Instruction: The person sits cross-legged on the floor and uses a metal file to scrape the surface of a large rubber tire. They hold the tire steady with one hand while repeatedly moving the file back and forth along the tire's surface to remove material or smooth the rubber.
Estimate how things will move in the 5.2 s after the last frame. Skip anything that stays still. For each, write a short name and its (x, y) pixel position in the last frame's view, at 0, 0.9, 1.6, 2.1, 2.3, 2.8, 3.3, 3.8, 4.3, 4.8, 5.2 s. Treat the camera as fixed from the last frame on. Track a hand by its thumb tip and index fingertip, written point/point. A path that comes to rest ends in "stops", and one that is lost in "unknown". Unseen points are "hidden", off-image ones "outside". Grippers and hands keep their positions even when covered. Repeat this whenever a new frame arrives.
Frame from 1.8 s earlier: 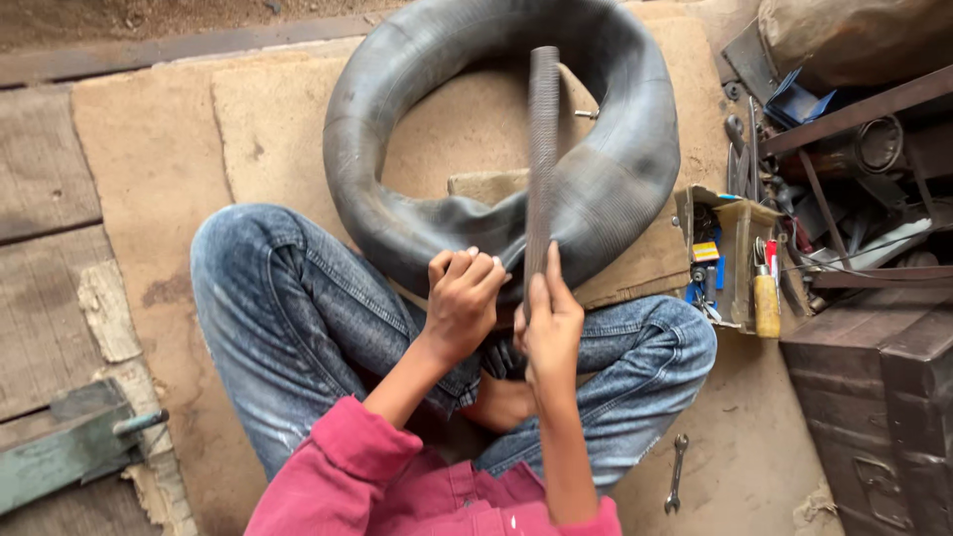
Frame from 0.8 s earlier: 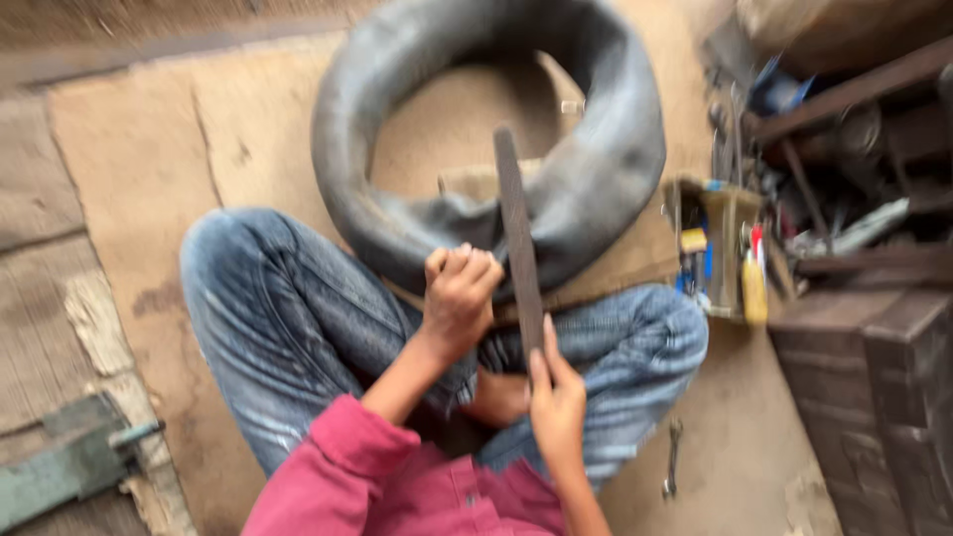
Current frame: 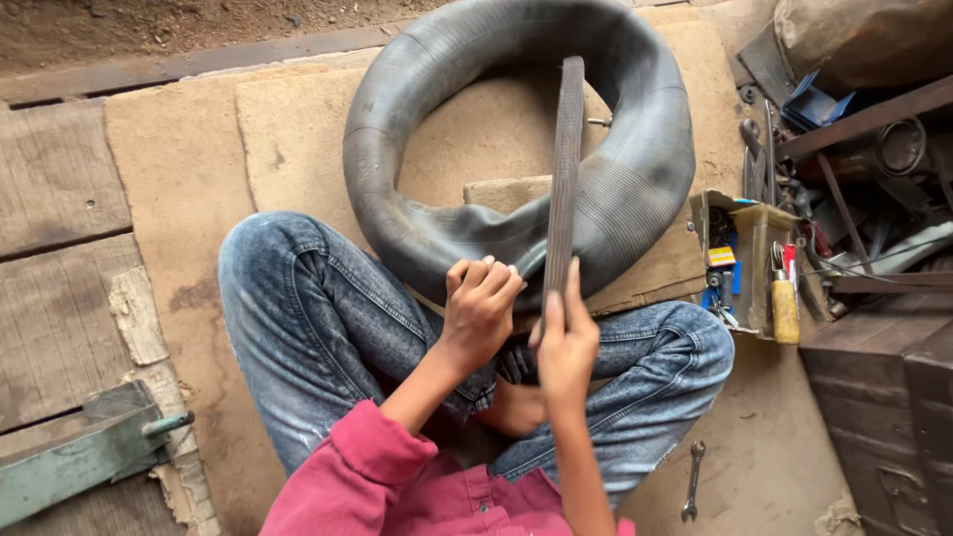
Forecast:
long metal file: (563, 194) (548, 314) (548, 228) (545, 308) (556, 186) (538, 244) (551, 318) (557, 326) (557, 240) (571, 194) (562, 297)
right hand: (550, 300)/(570, 264) (560, 416)/(575, 377) (560, 333)/(577, 292) (558, 413)/(574, 377) (556, 301)/(571, 266) (571, 343)/(579, 304) (578, 426)/(588, 388) (569, 431)/(583, 393) (559, 358)/(576, 322) (563, 303)/(579, 270) (585, 395)/(597, 357)

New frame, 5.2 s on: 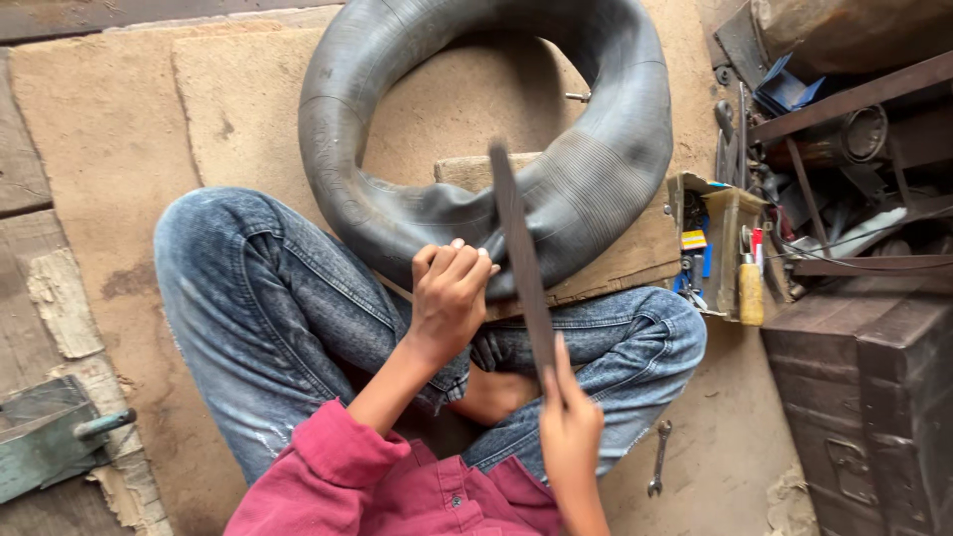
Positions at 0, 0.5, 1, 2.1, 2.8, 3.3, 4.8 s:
long metal file: (526, 277) (521, 311) (531, 229) (523, 297) (517, 241) (525, 306) (507, 170)
left hand: (492, 269)/(490, 257) (489, 267)/(488, 255) (488, 258)/(483, 236) (492, 248)/(486, 236) (488, 258)/(487, 248) stops
right hand: (549, 374)/(561, 336) (535, 402)/(549, 364) (540, 337)/(552, 300) (538, 407)/(555, 367) (541, 351)/(554, 314) (549, 409)/(557, 373) (521, 285)/(532, 246)

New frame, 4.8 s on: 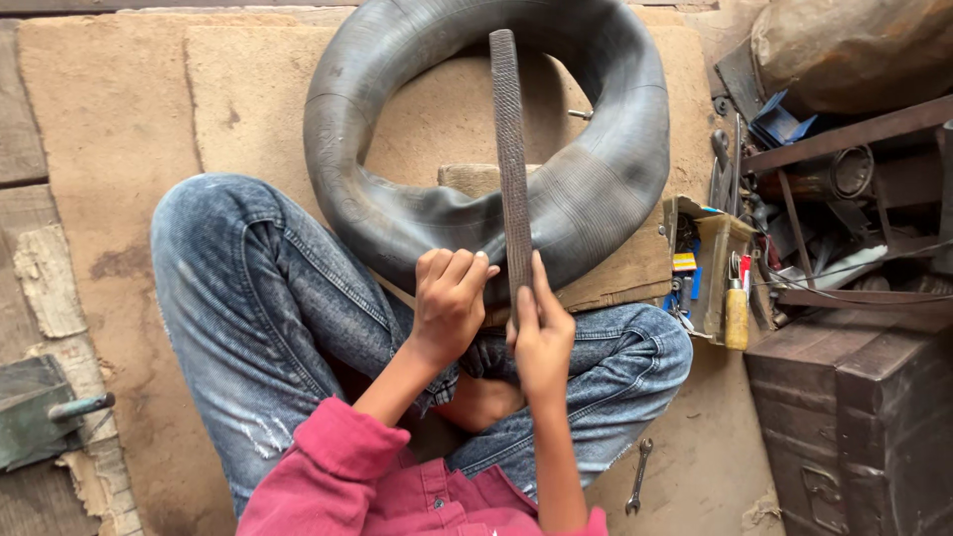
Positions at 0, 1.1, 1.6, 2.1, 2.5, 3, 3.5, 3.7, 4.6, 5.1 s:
long metal file: (512, 176) (517, 228) (532, 333) (526, 313) (520, 165) (524, 304) (558, 301) (566, 354) (589, 359) (535, 267)
gray rubber inner tube: (487, 134) (502, 130) (496, 128) (480, 123) (506, 127) (486, 119) (485, 125) (487, 133) (481, 141) (488, 129)
left hand: (494, 269)/(488, 256) (504, 270)/(499, 263) (500, 270)/(493, 269) (487, 267)/(480, 263) (500, 275)/(493, 272) (492, 274)/(485, 270) (503, 288)/(477, 242) (519, 308)/(472, 225) (500, 264)/(482, 257) (511, 274)/(488, 273)
right hand: (520, 293)/(533, 254) (531, 338)/(546, 299) (556, 435)/(566, 395) (548, 418)/(564, 380) (520, 282)/(540, 246) (544, 411)/(556, 375) (563, 416)/(574, 374) (568, 463)/(583, 423) (582, 484)/(602, 446) (547, 375)/(565, 338)

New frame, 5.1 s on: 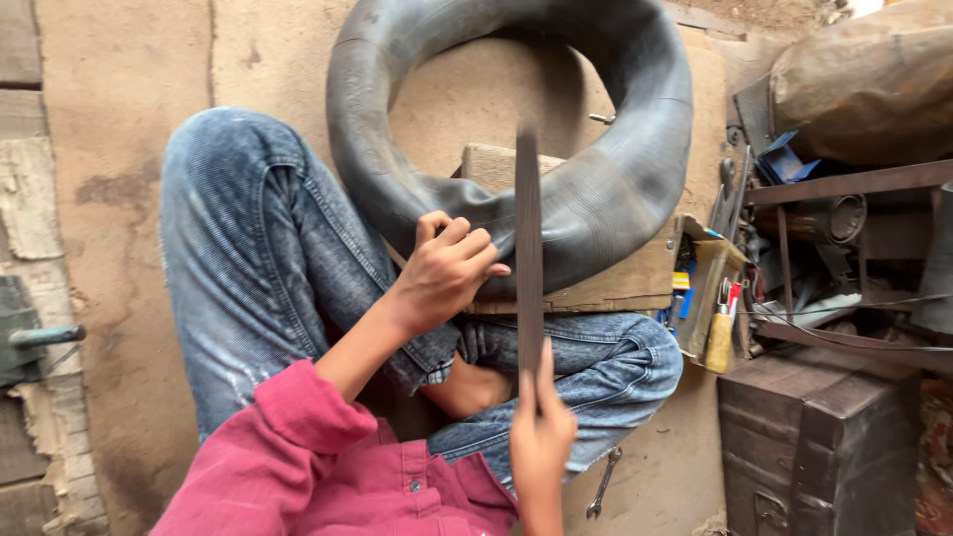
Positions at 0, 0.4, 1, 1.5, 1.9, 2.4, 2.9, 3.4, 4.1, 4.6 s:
long metal file: (529, 268) (535, 323) (534, 297) (526, 142) (526, 374) (535, 268) (511, 358) (516, 345) (517, 347) (526, 294)
left hand: (508, 269)/(485, 264) (502, 258)/(479, 257) (500, 257)/(477, 262) (510, 266)/(489, 269) (504, 259)/(483, 264) (505, 255)/(481, 256) (494, 245)/(472, 250) (503, 265)/(478, 269) (502, 261)/(481, 262) (508, 255)/(485, 261)
right hand: (525, 378)/(549, 343) (535, 435)/(556, 396) (534, 404)/(550, 375) (522, 273)/(542, 232) (529, 446)/(548, 410) (524, 384)/(541, 348) (523, 461)/(536, 436) (523, 455)/(507, 465) (518, 453)/(500, 452) (523, 403)/(509, 415)

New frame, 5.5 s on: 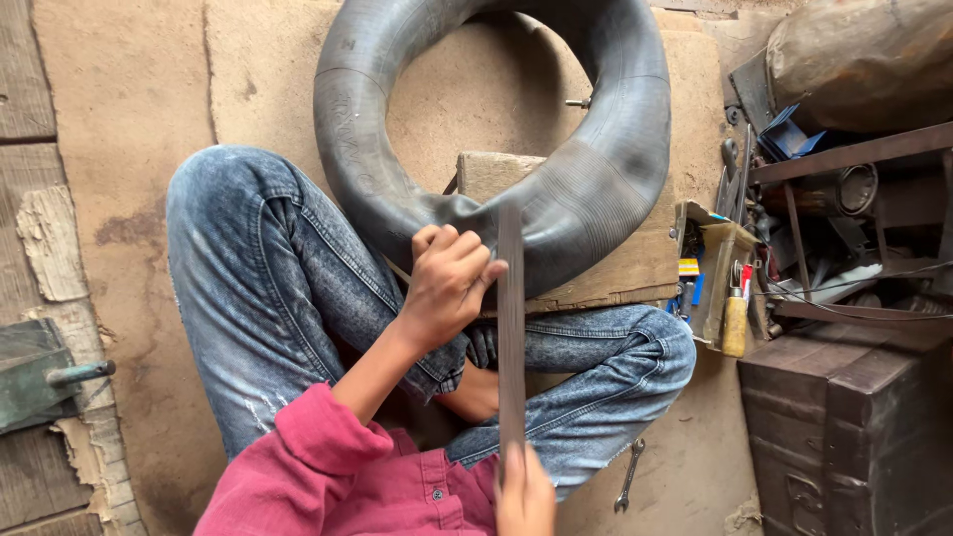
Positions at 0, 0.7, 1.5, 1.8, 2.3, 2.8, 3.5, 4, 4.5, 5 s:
long metal file: (511, 339) (515, 324) (525, 220) (539, 255) (523, 190) (516, 269) (519, 228) (518, 307) (526, 250) (532, 176)
left hand: (505, 265)/(479, 276) (511, 273)/(487, 282) (510, 276)/(485, 284) (501, 266)/(479, 274) (505, 275)/(482, 281) (506, 278)/(487, 281) (506, 276)/(486, 281) (510, 279)/(493, 279) (507, 277)/(488, 276) (505, 287)/(486, 284)
right hand: (511, 452)/(508, 440) (521, 415)/(505, 431) (529, 331)/(522, 345) (535, 386)/(532, 389) (549, 297)/(543, 320) (522, 384)/(529, 383) (518, 346)/(521, 349) (520, 418)/(520, 421) (527, 373)/(522, 380) (554, 288)/(557, 313)

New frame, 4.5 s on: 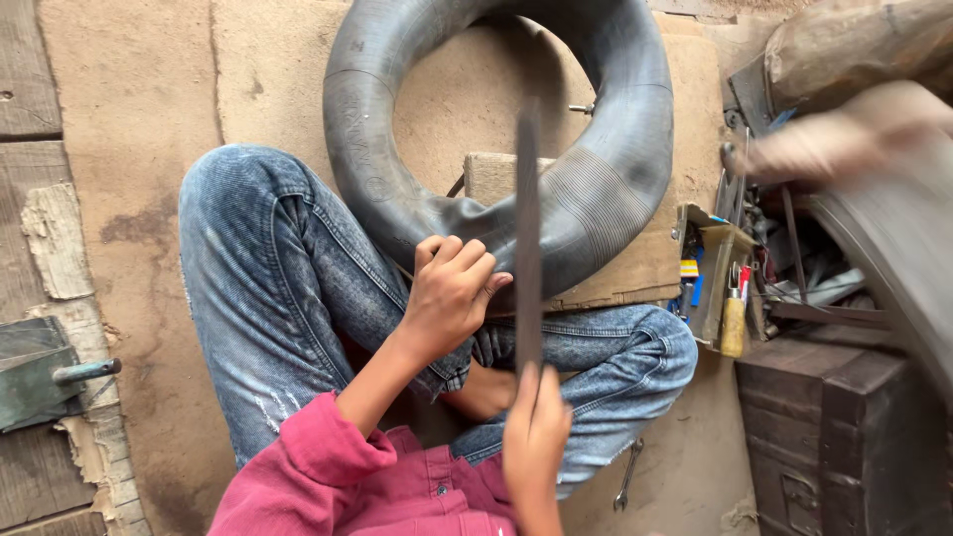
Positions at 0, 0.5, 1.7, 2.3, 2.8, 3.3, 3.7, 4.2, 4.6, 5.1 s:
long metal file: (527, 250) (533, 176) (515, 293) (513, 329) (540, 226) (536, 178) (514, 323) (532, 223) (526, 218) (534, 351)
gray rubber inner tube: (497, 119) (507, 120) (529, 116) (528, 124) (531, 128) (533, 129) (522, 120) (525, 133) stops
left hand: (507, 278)/(488, 277) (505, 288)/(486, 286) (508, 287)/(499, 273) (502, 289)/(505, 268) (506, 284)/(505, 264) (505, 289)/(507, 274) (501, 277)/(506, 249) (500, 284)/(499, 262) (496, 286)/(497, 257) (496, 293)/(495, 256)
right hand: (528, 374)/(523, 380) (555, 289)/(558, 314) (531, 404)/(528, 406) (526, 434)/(522, 440) (545, 348)/(543, 357) (538, 292)/(535, 309) (522, 445)/(540, 401) (531, 339)/(549, 300) (532, 331)/(549, 294) (530, 469)/(552, 431)

